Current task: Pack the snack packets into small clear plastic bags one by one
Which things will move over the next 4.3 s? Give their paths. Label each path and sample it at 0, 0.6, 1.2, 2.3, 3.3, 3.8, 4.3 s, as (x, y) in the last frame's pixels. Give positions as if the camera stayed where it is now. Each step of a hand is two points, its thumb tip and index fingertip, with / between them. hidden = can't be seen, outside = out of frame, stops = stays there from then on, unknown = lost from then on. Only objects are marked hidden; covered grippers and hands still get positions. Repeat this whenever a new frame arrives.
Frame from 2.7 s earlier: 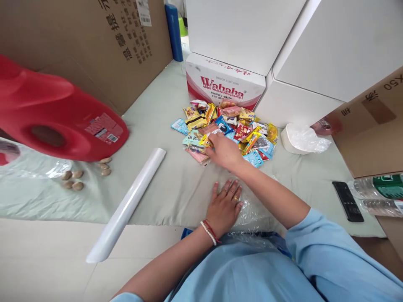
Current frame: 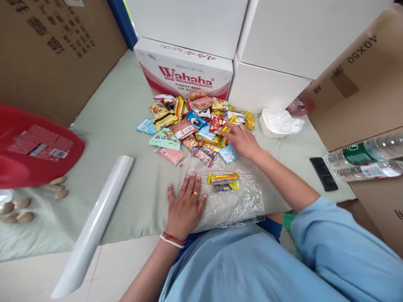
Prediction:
clear plastic bag: (236, 200) (236, 200) (236, 200) (224, 187) (230, 174) (222, 179) (224, 179)
yellow snack sticks: (224, 181) (224, 181) (224, 181) (224, 181) (228, 179) (218, 179) (216, 180)
orange and yellow snack stick: hidden hidden (231, 174) (226, 179) (228, 174) (218, 175) (217, 176)
left hand: (204, 194)/(201, 176) (204, 194)/(202, 176) (203, 193)/(201, 177) (191, 188)/(190, 188) (221, 183)/(222, 178) (201, 182)/(206, 180) (208, 180)/(207, 180)
right hand: (231, 139)/(223, 136) (232, 136)/(224, 133) (240, 176)/(237, 170) (258, 187)/(255, 190) (225, 153)/(224, 154) (227, 188)/(213, 186) (226, 192)/(213, 190)

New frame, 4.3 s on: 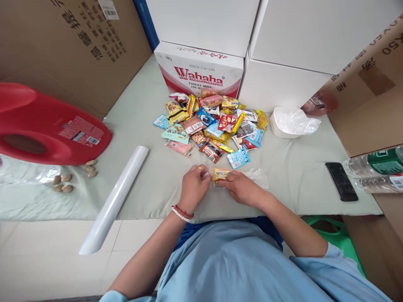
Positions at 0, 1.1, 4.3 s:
left hand: (212, 175)/(211, 176) (228, 186)/(233, 178) (199, 195)/(201, 189)
right hand: (229, 190)/(216, 186) (229, 169)/(229, 171) (313, 121)/(320, 119)

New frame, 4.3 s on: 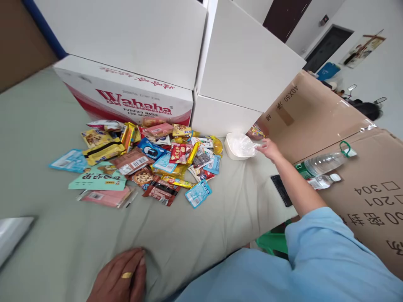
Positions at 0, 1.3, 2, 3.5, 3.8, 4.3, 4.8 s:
clear plastic bag: (247, 146) (168, 248) (118, 278) (181, 243) (182, 241) (185, 242) (200, 230)
left hand: (145, 267)/(148, 256) (157, 246)/(161, 232) (109, 271)/(110, 268) (164, 253)/(159, 259) (163, 257)/(155, 260) (169, 258)/(163, 255) (191, 238)/(188, 227)
right hand: (257, 145)/(261, 143) (185, 232)/(187, 220) unknown

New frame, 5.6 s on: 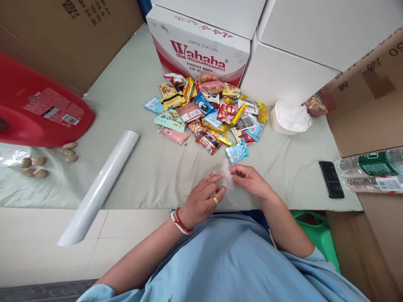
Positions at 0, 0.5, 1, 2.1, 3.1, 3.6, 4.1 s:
clear plastic bag: (227, 181) (225, 194) (225, 185) (226, 176) (254, 178) (255, 177) (220, 181)
left hand: (221, 193)/(228, 197) (216, 191)/(224, 192) (208, 183)/(206, 171) (225, 162)/(222, 171) (255, 202)/(248, 184) (245, 164)/(245, 171) (203, 150)/(197, 159)
right hand: (228, 177)/(228, 178) (229, 174)/(228, 172) (236, 175)/(236, 175) (238, 170)/(233, 168) (289, 144)/(282, 153) (282, 154)/(276, 160) (252, 157)/(252, 158)

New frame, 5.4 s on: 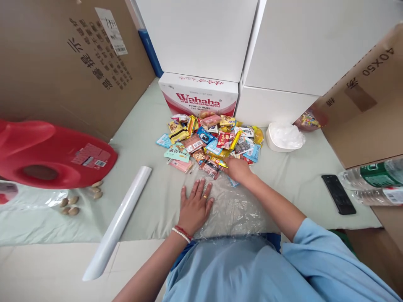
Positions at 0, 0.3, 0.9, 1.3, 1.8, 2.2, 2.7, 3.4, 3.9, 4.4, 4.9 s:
gold snack sticks: (235, 140) (235, 140) (241, 147) (241, 147) (219, 200) (210, 195) (214, 191) (223, 190) (210, 198) stops
left hand: (211, 198)/(212, 184) (211, 198)/(212, 184) (211, 198)/(213, 184) (212, 199)/(212, 184) (208, 199)/(208, 184) (200, 199)/(200, 184) unknown
right hand: (226, 168)/(226, 164) (237, 155)/(236, 154) (234, 146)/(239, 145) (233, 144)/(240, 138) (228, 206)/(217, 202) (213, 205)/(211, 187) (219, 199)/(217, 188) (227, 199)/(224, 188) (215, 208)/(209, 192) (202, 163)/(201, 158) (187, 121)/(187, 110)

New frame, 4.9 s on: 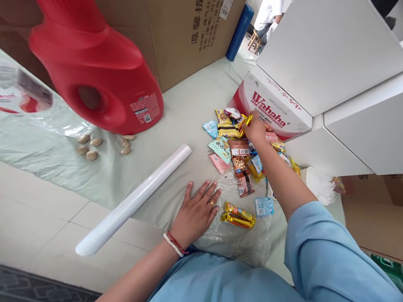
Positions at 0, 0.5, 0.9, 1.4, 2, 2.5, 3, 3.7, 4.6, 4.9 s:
clear plastic bag: (238, 235) (238, 235) (238, 235) (238, 235) (241, 224) (236, 214) (243, 214) (230, 213) (242, 216) (243, 216)
yellow snack stick: (246, 122) (264, 186) (234, 211) (244, 214) (244, 214) (244, 214) (247, 218) (236, 214) (244, 213) (242, 211)
left hand: (219, 207)/(224, 192) (219, 208)/(224, 192) (220, 208)/(225, 191) (203, 221)/(225, 210) (211, 224)/(210, 224) (206, 193)/(204, 183) (241, 222)/(238, 214) (218, 202)/(221, 199) (243, 222)/(243, 216) (239, 226)/(244, 212)
right hand: (245, 123)/(251, 113) (269, 194)/(263, 179) (241, 222)/(234, 209) (268, 269)/(261, 244) (276, 240)/(269, 236) (273, 209)/(272, 198) (248, 188)/(245, 181) (241, 228)/(227, 218) (242, 235)/(236, 233) (261, 225)/(263, 216)

